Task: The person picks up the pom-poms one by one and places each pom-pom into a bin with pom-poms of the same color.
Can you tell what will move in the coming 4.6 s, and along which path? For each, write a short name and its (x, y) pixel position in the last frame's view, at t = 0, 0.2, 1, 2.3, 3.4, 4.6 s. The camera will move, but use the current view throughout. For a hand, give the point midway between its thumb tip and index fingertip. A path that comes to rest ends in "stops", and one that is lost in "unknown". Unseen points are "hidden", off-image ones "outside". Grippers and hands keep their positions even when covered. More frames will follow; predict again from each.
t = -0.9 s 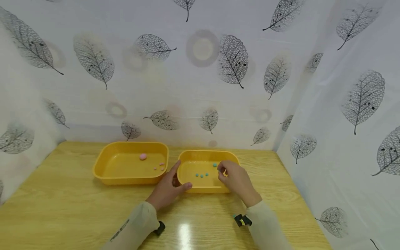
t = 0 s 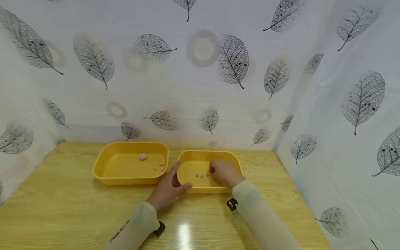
right hand: (212, 174) (212, 175) (222, 174) (237, 216) (237, 219) (226, 190)

